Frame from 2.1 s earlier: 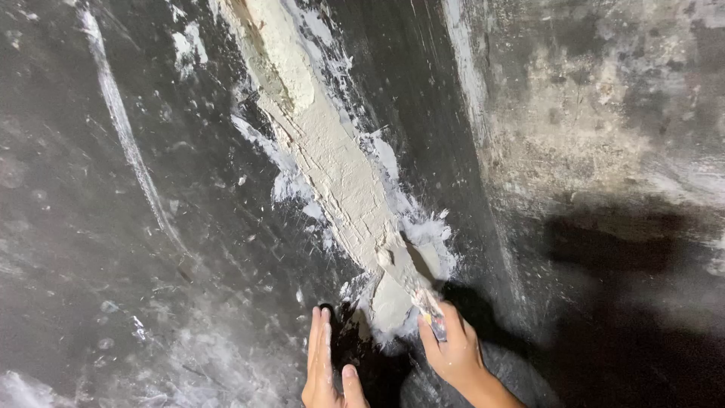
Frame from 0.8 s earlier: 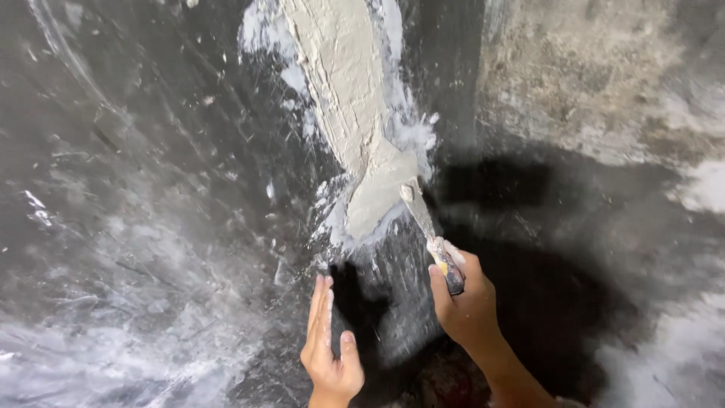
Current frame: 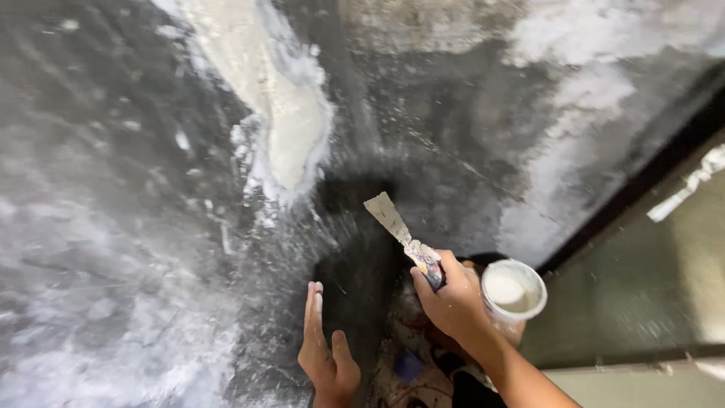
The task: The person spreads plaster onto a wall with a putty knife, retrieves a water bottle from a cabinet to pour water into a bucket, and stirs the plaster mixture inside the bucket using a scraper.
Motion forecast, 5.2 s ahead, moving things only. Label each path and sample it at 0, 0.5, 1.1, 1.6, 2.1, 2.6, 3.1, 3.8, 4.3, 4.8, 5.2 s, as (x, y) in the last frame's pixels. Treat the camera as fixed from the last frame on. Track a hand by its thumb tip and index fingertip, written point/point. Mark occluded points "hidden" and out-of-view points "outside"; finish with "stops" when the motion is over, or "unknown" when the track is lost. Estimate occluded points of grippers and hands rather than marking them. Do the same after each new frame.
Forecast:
narrow plaster-coated putty knife: (408, 241) (475, 272) (519, 280) (536, 294) (525, 304) (522, 299) (516, 291) (506, 296) (500, 292) stops
wide metal scraper with black and yellow handle: hidden hidden (463, 326) (463, 326) (463, 326) hidden hidden hidden hidden (522, 352) (512, 304)
left hand: (331, 326)/(313, 292) (396, 317)/(386, 282) (461, 301)/(454, 268) (468, 318)/(461, 298) (491, 321)/(493, 314) (499, 304)/(500, 301) (511, 299)/(511, 304) (503, 297)/(500, 296) (495, 295)/(495, 293) (503, 296)/(500, 298) (504, 298)/(504, 301)
right hand: (414, 271)/(426, 254) (478, 299)/(489, 292) (524, 299)/(537, 288) (539, 314)/(548, 305) (526, 321)/(529, 319) (528, 310)/(523, 310) (515, 301)/(515, 303) (470, 329)/(475, 326) (462, 338)/(478, 339) (525, 354)/(519, 351) (516, 309)/(515, 304)

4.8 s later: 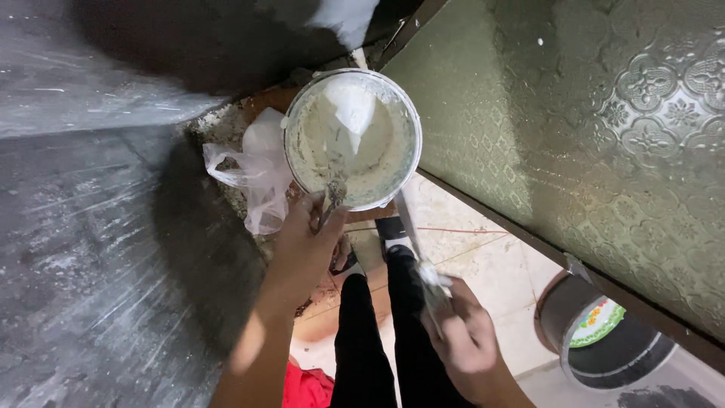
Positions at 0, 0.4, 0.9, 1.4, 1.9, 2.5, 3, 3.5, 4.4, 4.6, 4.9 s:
narrow plaster-coated putty knife: (335, 185) (339, 193) (334, 201) (318, 199) (319, 193) (332, 206) (329, 221) (329, 204) (322, 237) (325, 242) (314, 281)
wide metal scraper with black and yellow handle: (424, 267) (371, 221) (370, 205) (378, 184) (378, 206) (364, 209) (380, 177) (385, 235) (429, 191) (401, 202) (403, 196)
left hand: (345, 211)/(343, 204) (350, 216)/(354, 214) (343, 231)/(336, 221) (320, 232)/(314, 204) (315, 213)/(322, 207) (321, 217)/(336, 244) (329, 247)/(333, 268) (327, 223)/(331, 250) (326, 261)/(336, 271) (334, 274)/(342, 272) (328, 315)/(314, 286)
right hand: (436, 306)/(422, 290) (387, 262)/(378, 233) (378, 234)/(374, 220) (410, 202)/(390, 215) (395, 243)/(381, 253) (373, 238)/(367, 221) (409, 190)/(381, 209) (419, 243)/(385, 262) (423, 233)/(426, 219) (409, 238)/(414, 237) (404, 229)/(416, 235)

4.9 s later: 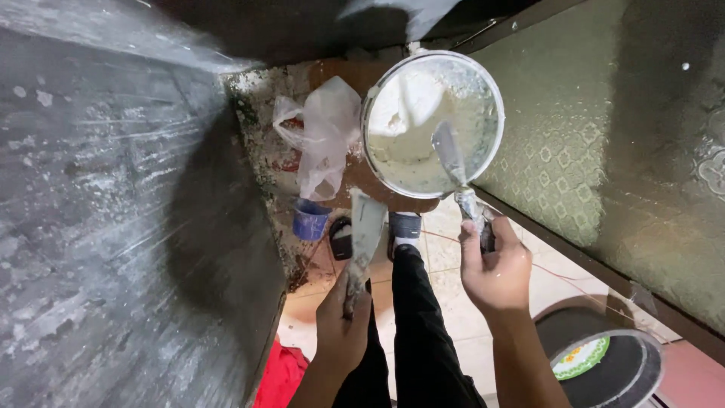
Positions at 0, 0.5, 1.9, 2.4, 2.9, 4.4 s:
narrow plaster-coated putty knife: (359, 258) (356, 218) (350, 208) stops
wide metal scraper with black and yellow handle: (464, 195) (475, 187) (509, 191) (511, 198) (484, 193) hidden
left hand: (365, 295)/(354, 264) (362, 249)/(344, 224) (348, 213)/(304, 198) (366, 225)/(340, 211) (378, 217)/(365, 202) (328, 187)/(327, 183)
right hand: (466, 227)/(474, 235) (479, 219)/(492, 210) (504, 236)/(516, 219) (496, 243)/(514, 225) (462, 227)/(489, 216) (420, 207)/(445, 199)

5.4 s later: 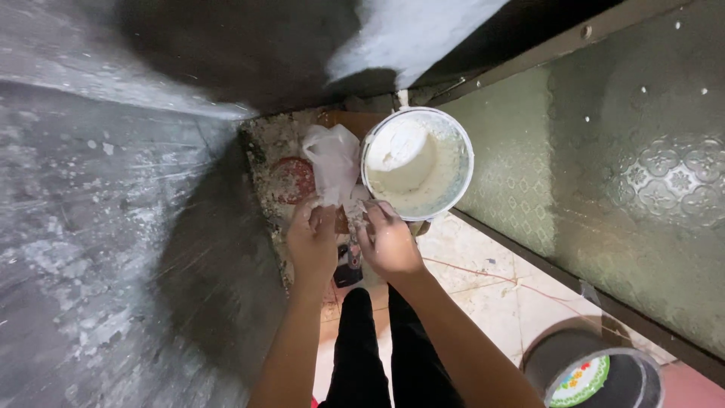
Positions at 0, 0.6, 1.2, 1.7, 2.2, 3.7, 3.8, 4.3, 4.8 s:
translucent plastic bag of plaster powder: (332, 164) (326, 170) (326, 171) (319, 169) (307, 190) (414, 205) (417, 204) (423, 195) (411, 196)
left hand: (330, 209)/(327, 201) (322, 216)/(316, 204) (315, 225)/(307, 213) (314, 232)/(283, 205) (329, 221)/(299, 194) (384, 218)/(388, 202) (389, 214)/(396, 200) (398, 208)/(393, 195) (397, 210)/(384, 200)
right hand: (361, 224)/(364, 203) (338, 220)/(343, 180) (340, 204)/(334, 184) (339, 202)/(332, 182) (316, 219)/(320, 205) (429, 233)/(431, 213) (430, 229)/(429, 214) (430, 222)/(422, 215) (421, 226)/(422, 217)

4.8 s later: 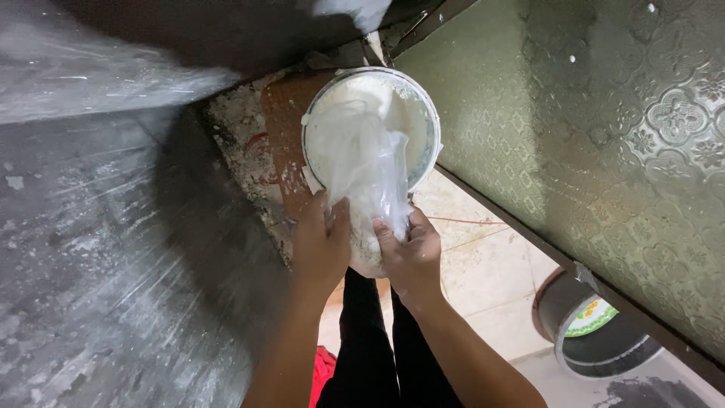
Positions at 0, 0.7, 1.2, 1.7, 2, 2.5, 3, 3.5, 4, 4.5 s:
translucent plastic bag of plaster powder: (362, 184) (361, 178) (355, 190) (355, 193) (358, 194) (356, 190) (356, 192) (353, 199) (351, 196) (350, 207)
left hand: (345, 206)/(333, 192) (349, 207)/(342, 190) (340, 215)/(339, 205) (342, 219)/(331, 198) (347, 222)/(335, 193) (349, 224)/(343, 206) (330, 221)/(313, 198) (341, 232)/(324, 194) (332, 232)/(323, 200) (327, 230)/(332, 214)
right hand: (376, 221)/(379, 207) (372, 235)/(380, 200) (367, 244)/(377, 193) (375, 248)/(371, 198) (370, 237)/(371, 205) (378, 226)/(365, 218) (383, 227)/(378, 204) (373, 228)/(366, 213) (380, 223)/(363, 217) (374, 222)/(366, 205)

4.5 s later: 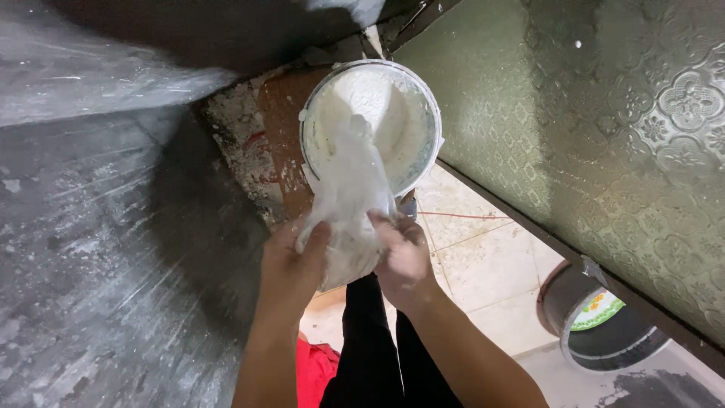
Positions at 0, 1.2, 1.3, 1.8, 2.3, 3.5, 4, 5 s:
translucent plastic bag of plaster powder: (349, 204) (353, 208) (354, 210) (359, 215) (361, 220) (272, 227) (260, 207) (262, 177)
left hand: (326, 229)/(331, 211) (322, 231)/(328, 231) (319, 237)/(327, 234) (322, 231)/(328, 227) (320, 245)/(325, 224) (255, 232)/(249, 214) (237, 207)/(242, 192) (256, 218)/(226, 195)
right hand: (374, 219)/(366, 202) (378, 245)/(380, 200) (379, 248)/(381, 199) (388, 247)/(392, 196) (383, 228)/(377, 202) (314, 228)/(303, 209) (278, 220)/(273, 203) (292, 222)/(299, 194)

